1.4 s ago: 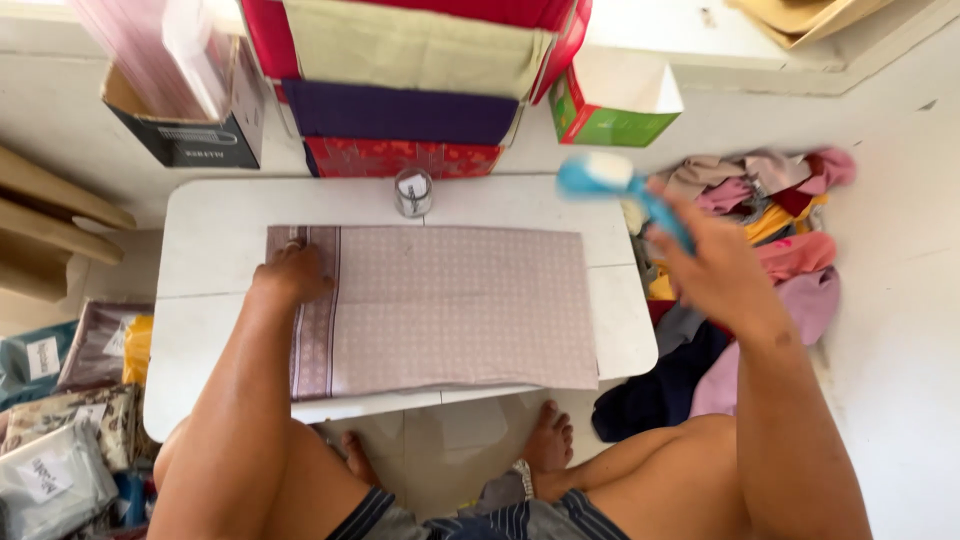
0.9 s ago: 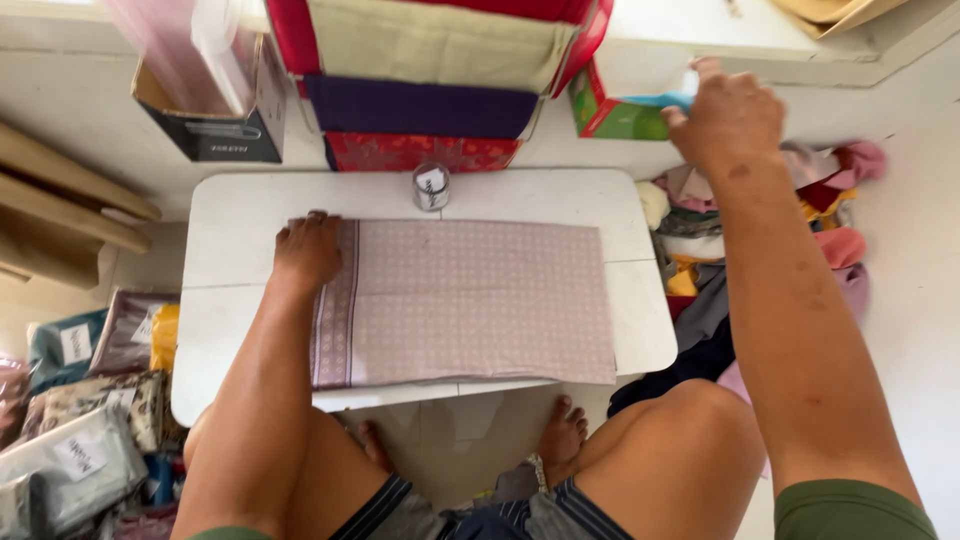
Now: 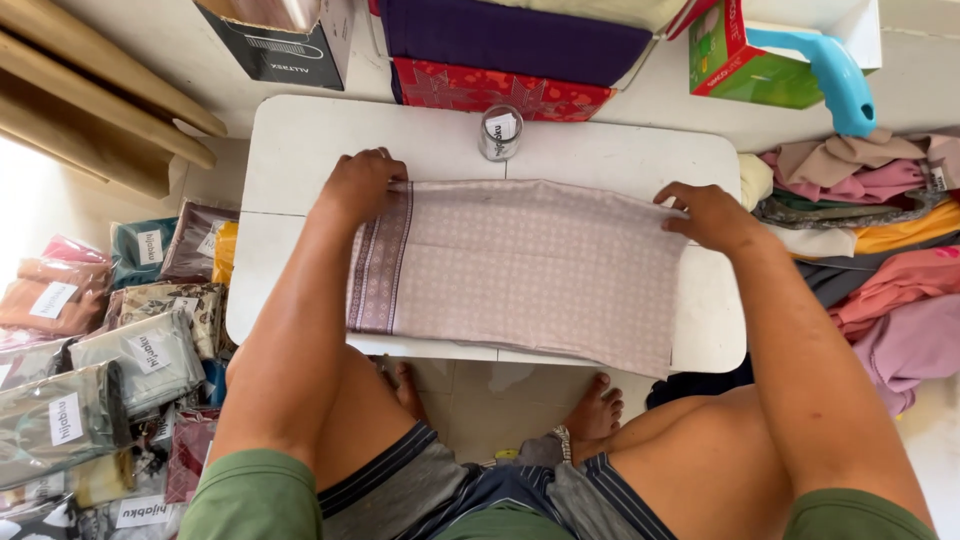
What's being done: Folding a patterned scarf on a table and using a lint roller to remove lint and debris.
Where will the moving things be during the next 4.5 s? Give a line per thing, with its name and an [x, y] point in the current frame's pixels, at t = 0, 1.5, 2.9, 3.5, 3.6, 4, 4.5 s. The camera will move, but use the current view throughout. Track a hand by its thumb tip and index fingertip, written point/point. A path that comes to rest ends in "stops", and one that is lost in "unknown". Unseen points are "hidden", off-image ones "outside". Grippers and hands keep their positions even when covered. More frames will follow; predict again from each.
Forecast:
blue-handled lint roller: [819, 54] [819, 54] [819, 54] [654, 113] [557, 196] [626, 223] [657, 231]
left hand: [395, 197]/[400, 185] [402, 332]/[404, 314] [396, 258]/[401, 213] [397, 252]/[399, 216] [396, 251]/[396, 213] [386, 250]/[385, 211] [371, 240]/[372, 195]
right hand: [669, 227]/[666, 213] [674, 339]/[661, 310] [711, 162]/[744, 143] [687, 167]/[696, 118] [599, 213]/[591, 179] [669, 235]/[651, 216] [705, 249]/[691, 221]

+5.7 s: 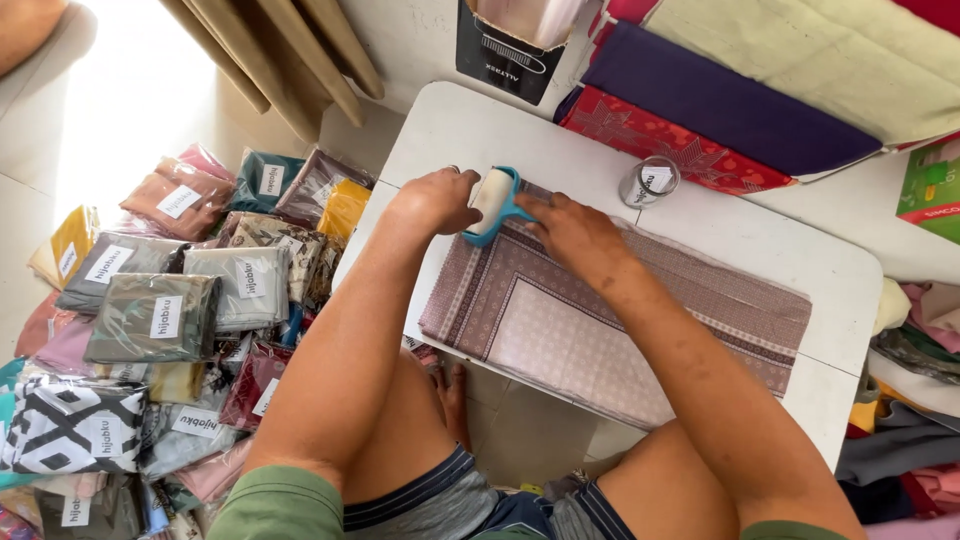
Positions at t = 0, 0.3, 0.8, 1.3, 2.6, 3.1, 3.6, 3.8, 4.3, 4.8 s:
blue-handled lint roller: [504, 207] [499, 203] [517, 249] [541, 264] [747, 371] [742, 428] [746, 390] [737, 440] [669, 390] [454, 315]
left hand: [475, 217]/[472, 182] [474, 212]/[467, 182] [468, 209]/[469, 192] [481, 244]/[469, 233] [503, 247]/[490, 219] [489, 258]/[479, 238] [482, 265]/[476, 243] [481, 266]/[474, 252] [488, 260]/[484, 239] [499, 251]/[495, 229]
right hand: [536, 224]/[520, 201] [529, 222]/[517, 202] [546, 268]/[533, 241] [582, 294]/[565, 262] [769, 401]/[776, 392] [783, 449]/[777, 443] [777, 429]/[770, 418] [784, 458]/[774, 446] [713, 421]/[687, 388] [488, 336]/[468, 310]

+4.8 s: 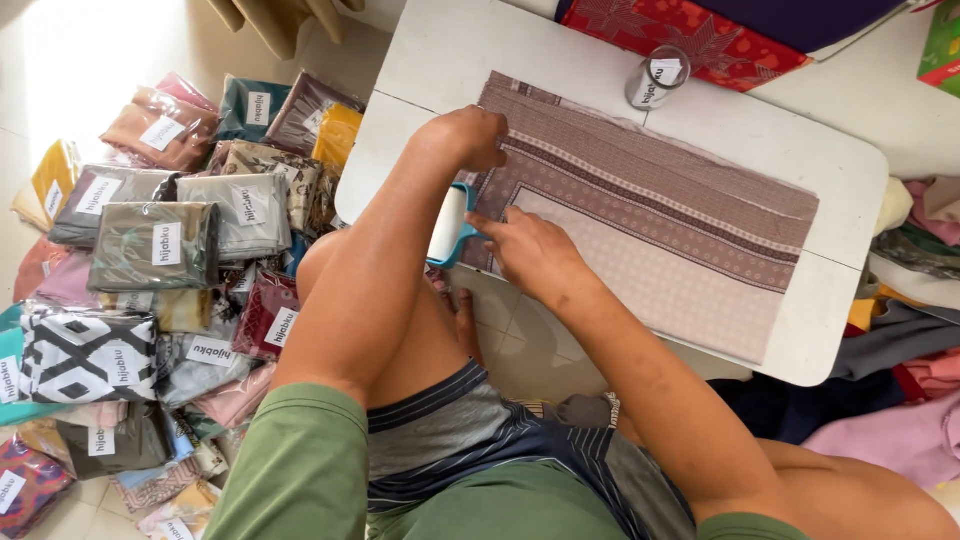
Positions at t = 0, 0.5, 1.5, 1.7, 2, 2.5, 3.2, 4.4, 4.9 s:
blue-handled lint roller: [459, 228] [464, 226] [745, 328] [763, 259] [771, 249] [790, 212] [547, 139] [639, 179] [833, 253]
left hand: [502, 162]/[496, 142] [487, 170]/[483, 158] [499, 185]/[503, 155] [496, 180]/[500, 148] [493, 173]/[494, 139] [469, 150]/[485, 113] [471, 102]/[471, 84] [499, 161]/[497, 136] [504, 161]/[494, 130]
right hand: [495, 246]/[474, 221] [501, 246]/[479, 218] [778, 352]/[785, 331] [780, 287]/[794, 271] [800, 264]/[805, 254] [824, 249]/[811, 212] [586, 154]/[561, 133] [680, 207]/[661, 174] [858, 281]/[854, 249]

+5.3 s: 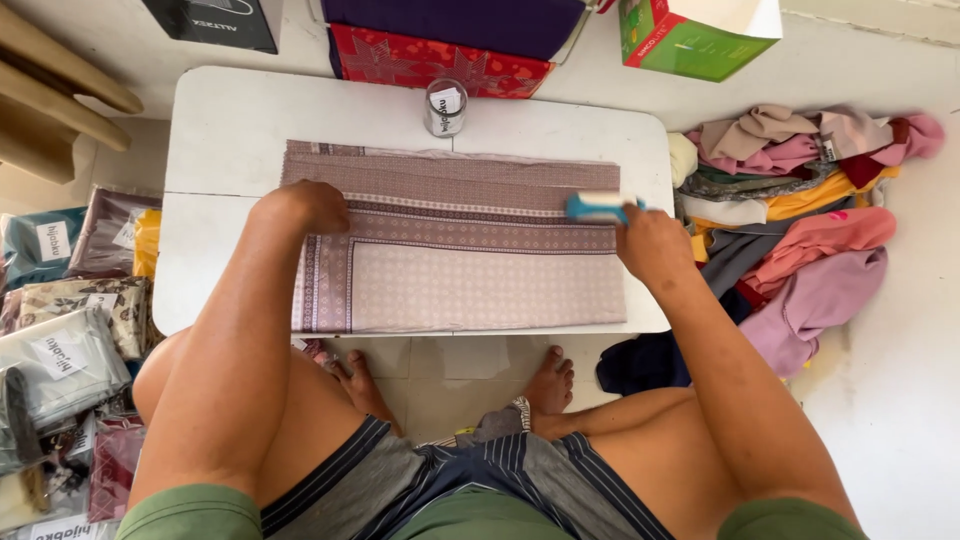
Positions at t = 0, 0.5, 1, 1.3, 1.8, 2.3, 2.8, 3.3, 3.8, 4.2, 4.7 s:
blue-handled lint roller: [606, 208] [616, 297] [536, 263] [402, 256] [349, 251] [612, 253] [567, 295] [322, 297] [457, 290] [653, 289] [613, 254]
left hand: [341, 226]/[329, 222] [349, 225]/[343, 205] [348, 215]/[340, 178] [340, 208]/[335, 171] [328, 207]/[319, 171] [324, 212]/[315, 175] [333, 217]/[325, 181] [331, 215]/[325, 183] [318, 267]/[317, 241] [332, 254]/[315, 232] [350, 233]/[341, 206]
right hand: [619, 230]/[622, 212] [631, 302]/[630, 289] [574, 272]/[549, 255] [428, 258]/[412, 246] [396, 262]/[362, 247] [663, 267]/[627, 243] [611, 303]/[578, 288] [356, 307]/[333, 293] [504, 307]/[473, 290] [693, 304]/[665, 287] [628, 279]/[631, 257]

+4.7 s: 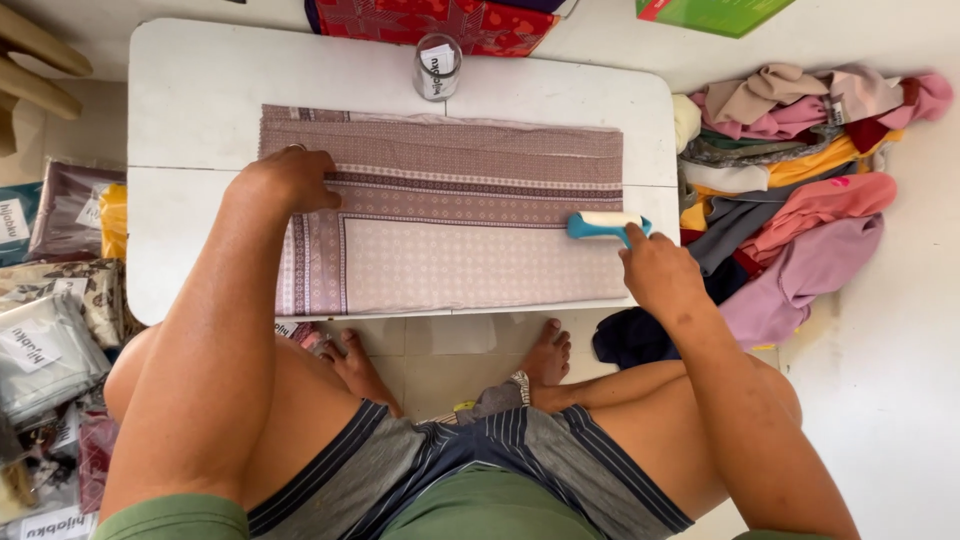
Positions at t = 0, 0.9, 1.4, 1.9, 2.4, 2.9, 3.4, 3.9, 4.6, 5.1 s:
blue-handled lint roller: [612, 228] [607, 191] [525, 177] [499, 170] [453, 126] [366, 124] [316, 137] [519, 112] [762, 35] [762, 35]
left hand: [338, 205]/[327, 176] [326, 201]/[306, 170] [329, 194]/[317, 177] [323, 189]/[310, 171] [321, 182]/[310, 168] [311, 181]/[303, 167] [257, 162]/[253, 151] [289, 163]/[284, 133] [305, 158]/[326, 122] [295, 161]/[310, 126]
right hand: [627, 254]/[630, 231] [624, 220]/[627, 195] [545, 201]/[545, 178] [518, 195]/[521, 173] [464, 158]/[472, 132] [380, 154]/[383, 127] [331, 171]/[332, 141] [554, 169]/[552, 121] [631, 82]/[652, 48] [572, 177]/[557, 135]

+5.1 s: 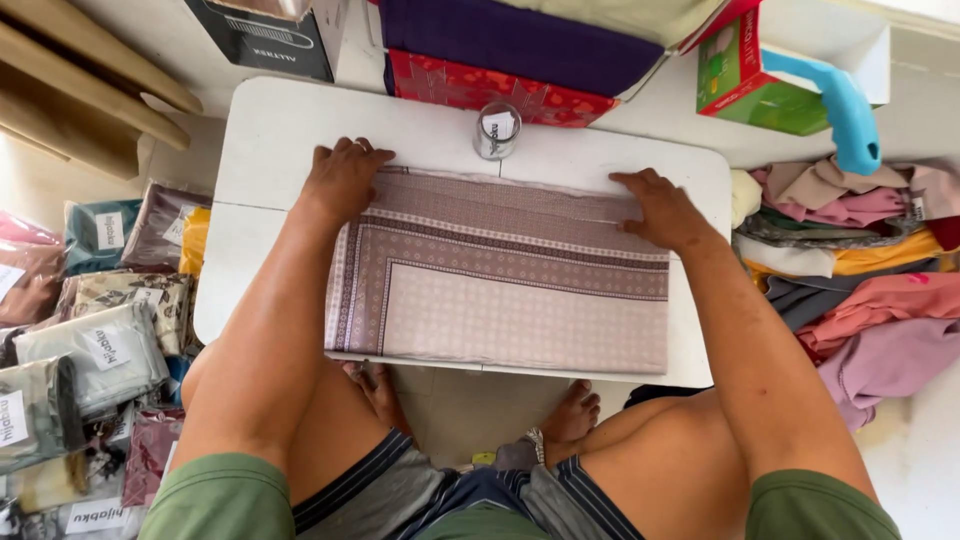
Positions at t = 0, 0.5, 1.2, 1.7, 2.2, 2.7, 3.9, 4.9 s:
mauve patterned scarf: [501, 272] [498, 278] [516, 294] [523, 299] [522, 299] [516, 297] stops
left hand: [367, 191]/[384, 160] [356, 206]/[374, 189] [339, 305]/[360, 300] [347, 273]/[329, 280] [356, 274]/[333, 269] [338, 311]/[318, 308] [353, 243]/[357, 227] [432, 270]/[434, 221]
right hand: [627, 224]/[615, 182] [666, 252]/[663, 239] [667, 350]/[659, 341] [661, 353]/[653, 342] [657, 357]/[650, 346] [658, 355]/[651, 344] [652, 290]/[651, 271] [600, 296]/[608, 243]

